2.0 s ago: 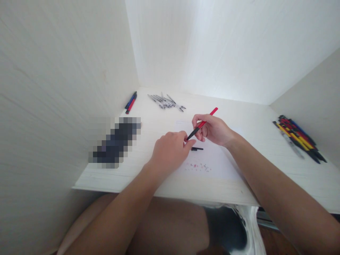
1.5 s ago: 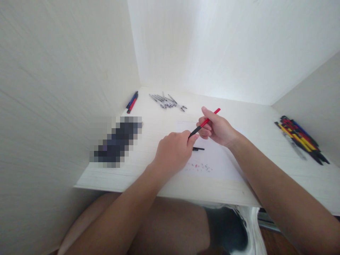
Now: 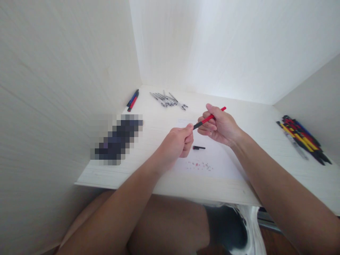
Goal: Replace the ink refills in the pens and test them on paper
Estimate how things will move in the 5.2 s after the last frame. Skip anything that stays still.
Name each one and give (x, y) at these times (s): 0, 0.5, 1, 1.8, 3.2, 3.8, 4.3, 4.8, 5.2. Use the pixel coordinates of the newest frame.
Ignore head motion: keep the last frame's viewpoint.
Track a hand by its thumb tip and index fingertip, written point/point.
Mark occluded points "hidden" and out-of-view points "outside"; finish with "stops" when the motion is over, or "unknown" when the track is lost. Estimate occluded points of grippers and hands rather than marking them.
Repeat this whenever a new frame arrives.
red pen barrel: (214, 115) (215, 115) (215, 115) (213, 117) (211, 118) (212, 118) (212, 119) (210, 121) (210, 122)
black pen grip section: (197, 126) (198, 125) (198, 126) (195, 130) (194, 132) (196, 133) (199, 131) (194, 135) (194, 134)
left hand: (194, 125)/(185, 140) (196, 123)/(191, 142) (195, 124)/(190, 141) (198, 130)/(193, 138) (196, 134)/(193, 137) (200, 136)/(194, 137) (197, 130)/(194, 144) (198, 135)/(191, 141) (198, 133)/(193, 143)
right hand: (203, 99)/(218, 121) (205, 99)/(219, 121) (204, 101)/(219, 122) (202, 104)/(217, 123) (201, 107)/(216, 125) (202, 108)/(216, 125) (200, 109)/(216, 125) (198, 113)/(214, 128) (198, 116)/(212, 127)

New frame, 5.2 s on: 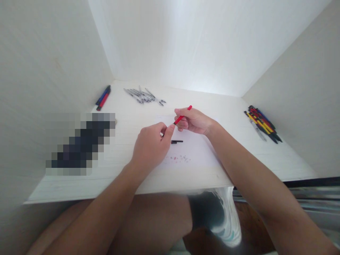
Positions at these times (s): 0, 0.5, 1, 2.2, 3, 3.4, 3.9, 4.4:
red pen barrel: (183, 115) (182, 114) (183, 112) (184, 117) (188, 108) (184, 110) (188, 105) (186, 110)
black pen grip section: (169, 129) (168, 130) (171, 127) (171, 131) (159, 131) (163, 132) (160, 130) (154, 132)
black ink refill: hidden hidden hidden hidden (173, 122) (171, 124) (170, 123) (163, 127)
left hand: (172, 126)/(169, 137) (173, 130)/(166, 137) (170, 126)/(170, 139) (178, 127)/(174, 130) (163, 129)/(165, 132) (165, 130)/(169, 130) (162, 128)/(163, 134) (155, 129)/(156, 136)
right hand: (172, 110)/(186, 120) (173, 122)/(176, 122) (175, 124)/(177, 122) (179, 130)/(178, 124) (183, 112)/(184, 112) (179, 117)/(179, 115) (181, 111)/(183, 110) (177, 115)/(180, 117)

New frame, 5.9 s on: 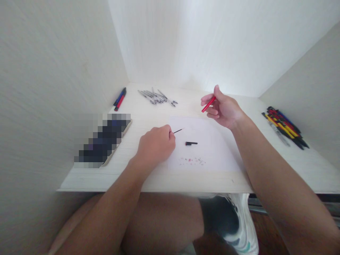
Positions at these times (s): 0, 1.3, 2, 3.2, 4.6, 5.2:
red pen barrel: (209, 104) (208, 126) stops
black pen grip section: hidden (170, 126) (177, 129) hidden (176, 129) (177, 129)
black ink refill: (177, 131) (180, 119) (184, 124) (196, 114) (203, 126) (201, 158)
left hand: (169, 132)/(168, 140) (173, 123)/(173, 129) (183, 127)/(181, 132) (174, 129)/(179, 128) (178, 131)/(179, 129) (177, 131)/(179, 128)
right hand: (214, 82)/(205, 101) (197, 105)/(200, 112) (185, 123)/(186, 123) (196, 95)/(198, 108) (194, 133)/(190, 137) (189, 160)/(187, 161)

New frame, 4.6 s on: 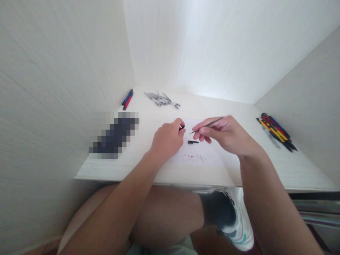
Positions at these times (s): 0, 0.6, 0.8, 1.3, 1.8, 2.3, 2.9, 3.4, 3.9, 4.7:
black pen grip section: (181, 128) (182, 129) (182, 129) (182, 129) (182, 130) (181, 130) (184, 130) (193, 144) (193, 147) (187, 128)
black ink refill: (206, 125) (203, 154) (202, 151) (202, 150) (201, 150) (201, 150) (227, 144) (221, 146) (213, 146) (186, 108)
left hand: (182, 130)/(183, 129) (182, 130)/(183, 128) (181, 131)/(182, 129) (181, 132)/(182, 129) (182, 133)/(182, 130) (182, 132)/(182, 130) (189, 132)/(189, 130) (197, 147)/(199, 148) (202, 151)/(201, 152) (195, 118)/(192, 116)
right hand: (198, 131)/(195, 134) (192, 156)/(190, 157) (191, 156)/(190, 156) (192, 155)/(191, 156) (192, 156)/(191, 157) (192, 155)/(190, 156) (216, 143)/(222, 142) (208, 144)/(208, 144) (200, 148)/(201, 145) (210, 144)/(206, 142)

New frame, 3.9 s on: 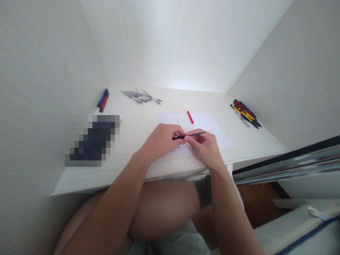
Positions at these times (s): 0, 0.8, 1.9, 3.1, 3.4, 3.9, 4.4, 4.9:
black pen grip section: (178, 137) (169, 120) (163, 121) (165, 124) (166, 125) (167, 125) (167, 126) (167, 127)
black ink refill: (195, 134) (165, 101) (160, 103) (173, 116) (174, 118) (175, 118) (175, 121) (174, 123)
white ink refill: hidden hidden (198, 120) (192, 107) (190, 109) (186, 112) stops
left hand: (187, 140)/(186, 141) (175, 110)/(172, 108) (167, 108)/(166, 110) (169, 123)/(171, 124) (170, 122)/(172, 126) (170, 123)/(173, 125) (170, 124)/(173, 129) (172, 125)/(175, 131)
right hand: (184, 138)/(185, 135) (192, 132)/(189, 131) (196, 119)/(196, 120) (185, 111)/(187, 107) (187, 110)/(187, 106) (185, 112)/(186, 109) (183, 114)/(185, 110) (183, 116)/(183, 112)

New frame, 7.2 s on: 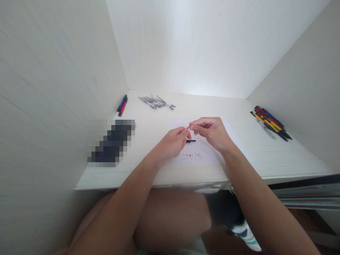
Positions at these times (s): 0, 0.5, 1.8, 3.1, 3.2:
right hand: (189, 128)/(189, 126) (203, 125)/(204, 122) (199, 117)/(199, 113) (204, 116)/(202, 113) (204, 116)/(203, 112)

